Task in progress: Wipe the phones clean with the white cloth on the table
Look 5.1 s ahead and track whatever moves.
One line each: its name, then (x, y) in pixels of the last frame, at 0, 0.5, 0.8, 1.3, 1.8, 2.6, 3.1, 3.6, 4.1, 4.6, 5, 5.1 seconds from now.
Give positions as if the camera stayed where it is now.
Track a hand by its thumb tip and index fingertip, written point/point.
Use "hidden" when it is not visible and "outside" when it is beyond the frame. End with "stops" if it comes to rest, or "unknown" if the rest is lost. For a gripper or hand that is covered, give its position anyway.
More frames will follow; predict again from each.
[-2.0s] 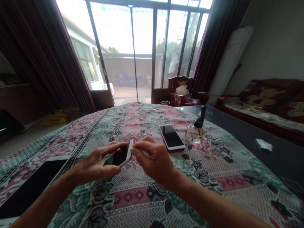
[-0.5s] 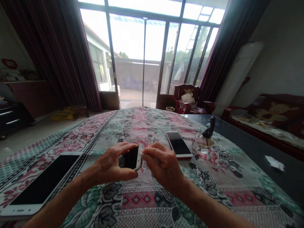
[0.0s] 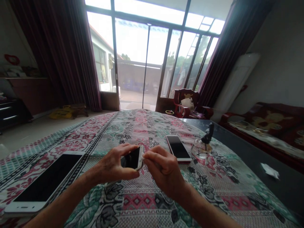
small white smartphone: (128, 160) (128, 159) (128, 159) (128, 159) (128, 161) (129, 161) (129, 162) (129, 161) (129, 161) (129, 163) (121, 163) (120, 164)
white cloth: (143, 157) (150, 152) (145, 156) (146, 161) (146, 158) (146, 158) (146, 160) (144, 163) (145, 160) (147, 158) (147, 161) (146, 163)
left hand: (134, 172)/(140, 148) (133, 170)/(141, 148) (132, 171)/(140, 148) (132, 170)/(141, 148) (133, 172)/(141, 149) (133, 173)/(141, 150) (132, 172)/(141, 149) (132, 172)/(141, 149) (132, 171)/(141, 149) (132, 173)/(140, 151) (136, 161)/(133, 146) (135, 161)/(127, 147)
right hand: (147, 160)/(141, 159) (151, 153)/(147, 153) (148, 160)/(143, 158) (149, 162)/(142, 159) (149, 160)/(144, 158) (148, 162)/(145, 159) (149, 163)/(144, 161) (148, 166)/(142, 162) (148, 164)/(143, 161) (149, 162)/(144, 160) (148, 162)/(143, 161) (146, 163)/(142, 164)

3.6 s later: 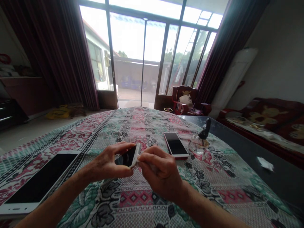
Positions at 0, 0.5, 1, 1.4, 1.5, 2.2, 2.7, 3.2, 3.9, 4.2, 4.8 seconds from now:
small white smartphone: (124, 158) (125, 158) (125, 161) (117, 161) (117, 162) (113, 173) (128, 174) (123, 174) (120, 163) stops
white cloth: (139, 160) (140, 157) (142, 155) (143, 158) (143, 160) (144, 153) (146, 154) (147, 153) (145, 154) (144, 158) (142, 157)
left hand: (128, 169)/(137, 146) (128, 169)/(137, 147) (128, 171)/(137, 148) (133, 158)/(129, 144) (132, 158)/(124, 145) (126, 157)/(117, 146) (101, 176)/(128, 153) (116, 185)/(137, 159) (123, 177)/(134, 152) (123, 172)/(133, 150) (122, 171)/(134, 152)
right hand: (143, 163)/(137, 160) (143, 161)/(138, 158) (144, 159)/(139, 157) (144, 159)/(139, 158) (142, 160)/(139, 162) (146, 157)/(145, 161) (148, 156)/(146, 160) (149, 154)/(148, 158) (148, 156)/(145, 157) (144, 160)/(142, 159) (142, 161)/(139, 162)

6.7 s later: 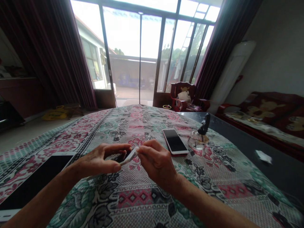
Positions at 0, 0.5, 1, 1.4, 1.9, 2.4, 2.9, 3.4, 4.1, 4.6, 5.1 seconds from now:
white cloth: (137, 150) (137, 152) (137, 152) (137, 153) (137, 155) (136, 159) (138, 154) (137, 158) (137, 160) (140, 156) (157, 191)
left hand: (118, 166)/(131, 148) (118, 167)/(131, 148) (120, 166)/(131, 149) (120, 167)/(131, 149) (119, 168)/(130, 149) (120, 169)/(130, 148) (120, 169)/(131, 149) (120, 168)/(130, 148) (120, 169)/(130, 148) (121, 168)/(131, 148) (125, 164)/(129, 146)
right hand: (141, 154)/(136, 151) (140, 156)/(135, 155) (140, 156)/(135, 155) (141, 158)/(135, 156) (140, 158)/(135, 157) (140, 159)/(134, 159) (140, 158)/(135, 158) (139, 160)/(135, 160) (139, 159)/(135, 159) (141, 156)/(136, 155) (141, 175)/(135, 180)

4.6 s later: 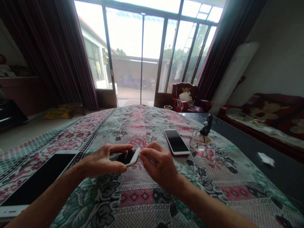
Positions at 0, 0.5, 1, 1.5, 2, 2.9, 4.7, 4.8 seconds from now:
small white smartphone: (121, 158) (118, 156) (119, 156) (127, 164) (126, 163) (132, 160) (178, 140) (177, 141)
white cloth: (142, 156) (159, 191) (161, 212) stops
left hand: (123, 167)/(133, 148) (127, 163)/(131, 146) (128, 166)/(131, 145) (121, 173)/(137, 148) unknown
right hand: (144, 156)/(138, 154) (143, 175)/(138, 180) (136, 193)/(145, 206) (144, 173)/(136, 149) (143, 168)/(137, 155) (146, 179)/(138, 158) (186, 155)/(185, 145) (186, 156)/(185, 145)

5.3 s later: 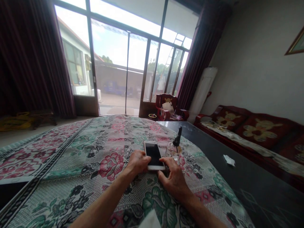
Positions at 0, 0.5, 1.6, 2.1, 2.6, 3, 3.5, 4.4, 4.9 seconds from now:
large white smartphone: (8, 193) (8, 193) (8, 193) (8, 193) (12, 199) (16, 203) (77, 178) (114, 181) (115, 187)
white cloth: (151, 220) (151, 220) (151, 220) (151, 220) (151, 220) (151, 220) (151, 220) outside (124, 165)
right hand: (162, 171)/(160, 161) (161, 166)/(160, 158) (162, 164)/(162, 156) (156, 171)/(153, 168) (41, 193)/(31, 186) (23, 190)/(23, 176) (87, 161)/(83, 156) outside (120, 170)/(116, 165)

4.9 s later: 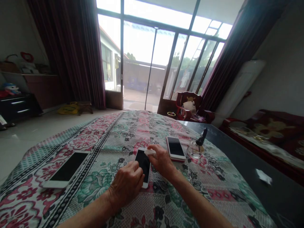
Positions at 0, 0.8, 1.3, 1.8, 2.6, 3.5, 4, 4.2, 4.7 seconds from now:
large white smartphone: (142, 167) (143, 173) (143, 172) (145, 173) (146, 176) (145, 176) (146, 176) (146, 176) (148, 175)
white cloth: (150, 153) (141, 151) (140, 155) (141, 153) (141, 155) (138, 176) (142, 164) (143, 156) (143, 154)
left hand: (141, 172)/(140, 176) (137, 154)/(141, 151) (137, 156)/(141, 150) (136, 159)/(141, 150) (135, 163)/(141, 151) (135, 162)/(142, 152) (136, 162)/(141, 152) (135, 157)/(137, 150) (153, 195)/(146, 161)
right hand: (151, 154)/(148, 150) (143, 152)/(142, 153) (143, 158)/(140, 160) (144, 155)/(140, 155) (145, 156)/(139, 158) (144, 178)/(136, 179) (147, 166)/(140, 166) (148, 157)/(142, 156) (149, 155)/(144, 155)

